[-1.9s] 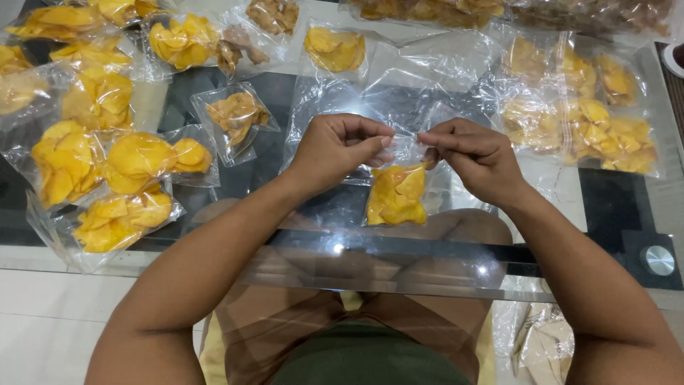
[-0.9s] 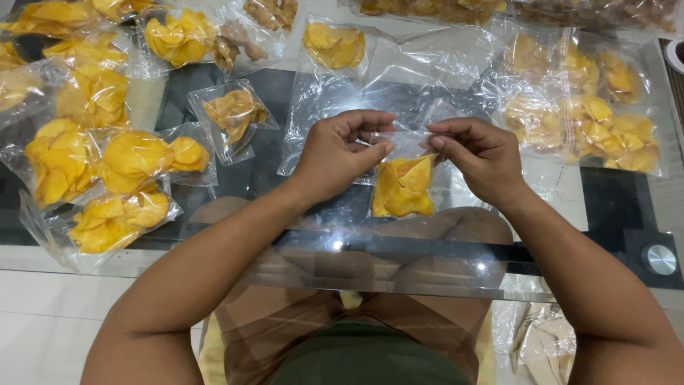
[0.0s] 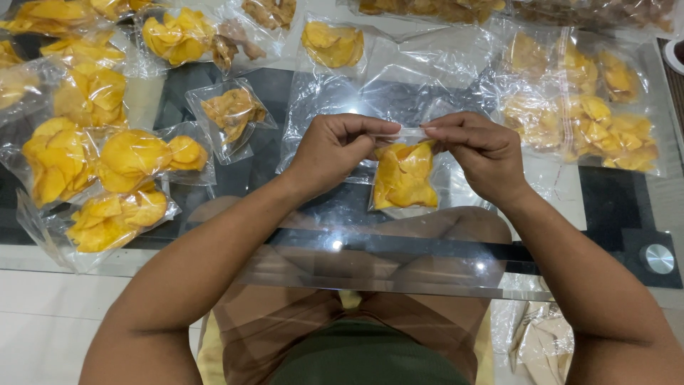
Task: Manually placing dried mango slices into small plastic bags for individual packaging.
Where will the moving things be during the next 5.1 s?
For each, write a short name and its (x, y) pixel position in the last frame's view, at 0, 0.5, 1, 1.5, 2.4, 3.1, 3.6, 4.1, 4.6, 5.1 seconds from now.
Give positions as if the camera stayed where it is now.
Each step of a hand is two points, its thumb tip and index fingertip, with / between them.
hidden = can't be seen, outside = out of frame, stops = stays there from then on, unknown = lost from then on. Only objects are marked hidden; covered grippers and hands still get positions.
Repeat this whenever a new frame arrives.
small clear bag of dried mango slices: (404, 174) (397, 164) (390, 162) (391, 145) (400, 111) (625, 44) (543, 96) (418, 132) (337, 109) (302, 83)
large clear plastic bag: (392, 95) (392, 95) (392, 95) (392, 95) (392, 95) (392, 95) (391, 108) (393, 111) (399, 117) (390, 113)
left hand: (374, 139)/(398, 124) (393, 166)/(397, 116) (388, 149)/(391, 120) (389, 132)/(386, 103) (421, 169)/(439, 140) (323, 87)/(308, 52) (319, 85)/(306, 53) (304, 89)/(305, 49) (304, 89)/(305, 47) (316, 91)/(314, 56)
right hand: (438, 137)/(428, 130) (440, 134)/(431, 125) (434, 139)/(425, 138) (431, 154)/(429, 130) (442, 131)/(434, 126) (653, 68)/(662, 66) (584, 90)/(586, 102) (464, 135)/(464, 135) (390, 131)/(390, 124) (346, 106)/(349, 112)

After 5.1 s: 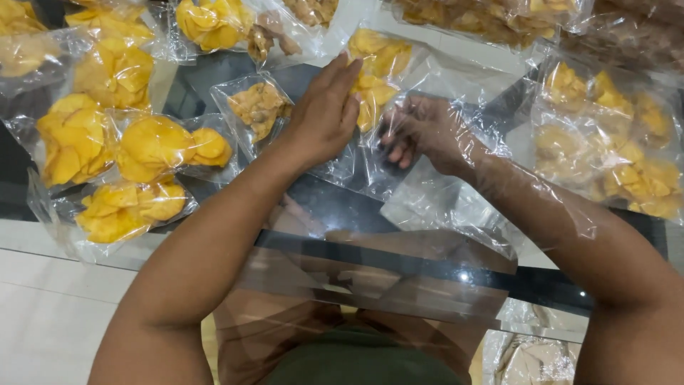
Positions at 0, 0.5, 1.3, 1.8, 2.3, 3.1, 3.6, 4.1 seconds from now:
small clear bag of dried mango slices: (372, 99) (370, 101) (355, 93) stops
small clear bag of dried mango slices: (214, 22) (214, 22) (214, 22) (214, 22) (214, 22) (183, 0) (433, 103) (424, 187)
large clear plastic bag: (445, 137) (439, 135) (426, 109) (437, 112) (427, 107) stops
left hand: (355, 97)/(357, 60) (368, 104)/(368, 65) (377, 111)/(362, 56) (377, 113)/(354, 65) (199, 36)/outside outside (389, 83)/(402, 97) (428, 153)/(430, 139)
right hand: (383, 116)/(385, 123) (380, 110)/(388, 120) (530, 119)/(516, 110) (580, 118)/(595, 100) (596, 112)/(622, 97) (609, 111)/(626, 97) (537, 129)/(524, 103) (437, 164)/(438, 157)

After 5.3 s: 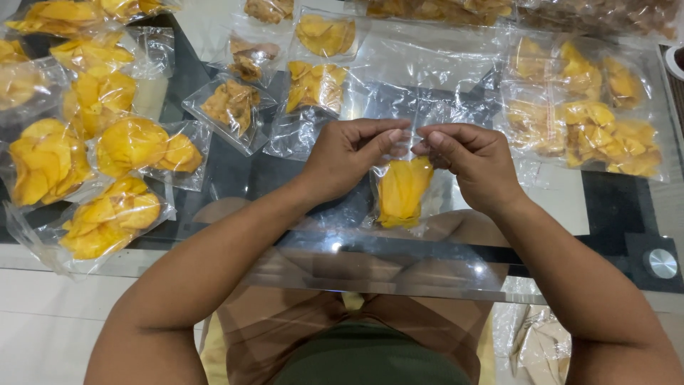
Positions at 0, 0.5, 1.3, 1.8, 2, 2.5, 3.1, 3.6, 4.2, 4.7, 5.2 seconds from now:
small clear bag of dried mango slices: (403, 189) (404, 191) (402, 190) (403, 187) (405, 186) (402, 179) (401, 163) (392, 160) (389, 150) (401, 126) (521, 43)
left hand: (400, 134)/(412, 121) (390, 133)/(404, 117) (395, 142)/(395, 133) (395, 141)/(399, 112) (394, 140)/(401, 121) (385, 137)/(399, 125) (410, 169)/(411, 132) (397, 153)/(398, 136) (398, 135)/(400, 121) (409, 152)/(425, 137) (345, 90)/(340, 58)
right hand: (432, 136)/(423, 130) (436, 141)/(430, 124) (432, 144)/(422, 134) (427, 142)/(426, 127) (428, 141)/(426, 126) (431, 141)/(431, 127) (436, 137)/(434, 127) (428, 143)/(426, 141) (425, 156)/(420, 135) (437, 141)/(424, 150) (550, 63)/(545, 52)

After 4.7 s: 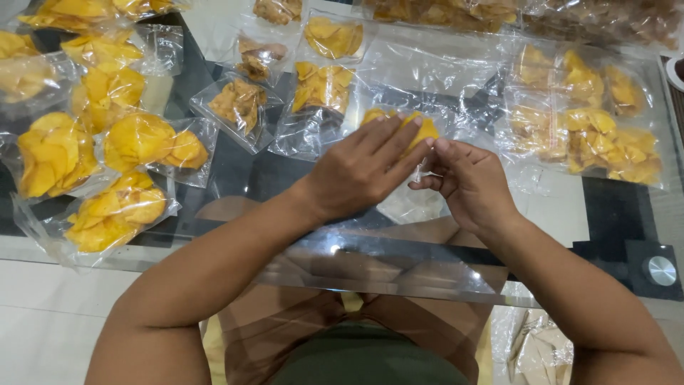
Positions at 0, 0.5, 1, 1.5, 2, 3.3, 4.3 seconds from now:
small clear bag of dried mango slices: (323, 88) (323, 88) (323, 88) (323, 88) (323, 88) (300, 83) (299, 73)
small clear bag of dried mango slices: (406, 127) (526, 50) (608, 70) (498, 113) (460, 118) (336, 135) (293, 117)
large clear plastic bag: (399, 94) (399, 94) (399, 94) (397, 103) (402, 105) (395, 117) (381, 120)
left hand: (414, 153)/(429, 139) (351, 91)/(348, 59) (280, 64)/(273, 62) (303, 84)/(297, 72) (314, 114)/(299, 73) (297, 92)/(299, 90) (290, 86)/(288, 70)
right hand: (441, 144)/(427, 153) (555, 69)/(549, 59) (640, 73)/(648, 78) (532, 113)/(533, 106) (492, 120)/(501, 117) (376, 134)/(382, 135) (322, 119)/(344, 145)

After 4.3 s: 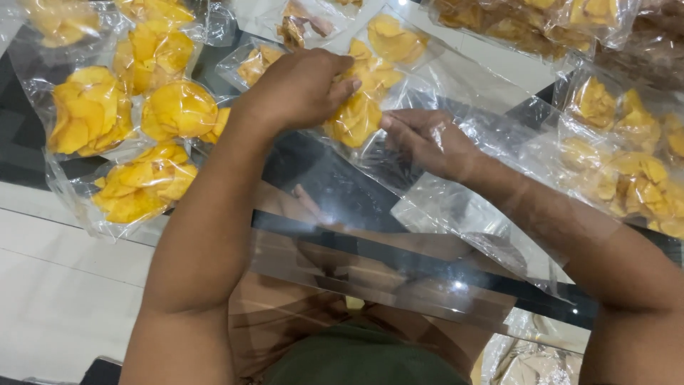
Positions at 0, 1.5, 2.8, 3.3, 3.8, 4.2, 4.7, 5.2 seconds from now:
small clear bag of dried mango slices: (355, 115) (377, 120) stops
small clear bag of dried mango slices: (183, 112) (183, 112) (183, 112) (183, 112) (183, 112) (219, 103) (486, 160) (468, 200)
large clear plastic bag: (454, 137) (459, 124) (471, 124) (476, 107) stops
left hand: (354, 81)/(350, 61) (371, 111)/(373, 54) (403, 121)/(391, 66) (378, 76)/(374, 34) (217, 182)/(231, 106) (239, 124)/(248, 105) (489, 114)/(511, 109) (493, 153)/(488, 144)
right hand: (382, 122)/(397, 152) (416, 129)/(401, 82) (606, 120)/(637, 99) (619, 113)/outside (559, 130)/(575, 118) (568, 132)/(584, 122) (573, 166)/(521, 150) (503, 179)/(500, 160)

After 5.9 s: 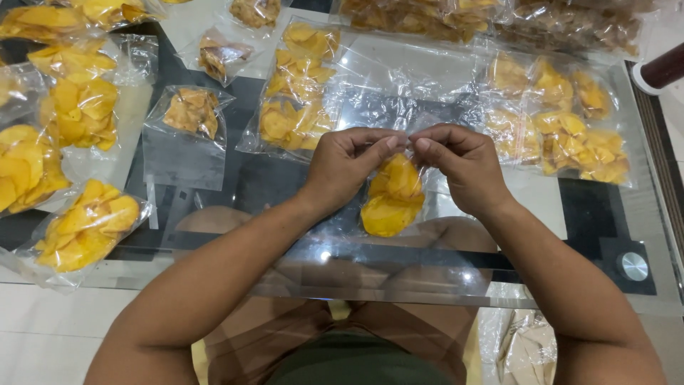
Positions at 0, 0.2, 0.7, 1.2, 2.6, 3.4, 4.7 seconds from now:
small clear bag of dried mango slices: (392, 194) (391, 199) (393, 199) (386, 198) (392, 195) (393, 177) (391, 151)
left hand: (396, 140)/(402, 134) (396, 145)/(403, 131) (382, 140)/(395, 127) (387, 142)/(386, 139) (388, 145)/(395, 137) (390, 134)/(398, 117) (400, 130)/(405, 104)
right hand: (419, 141)/(413, 136) (416, 145)/(414, 130) (425, 144)/(418, 131) (420, 151)/(410, 144) (419, 147)/(415, 129) (423, 135)/(419, 117) (426, 123)/(423, 114)

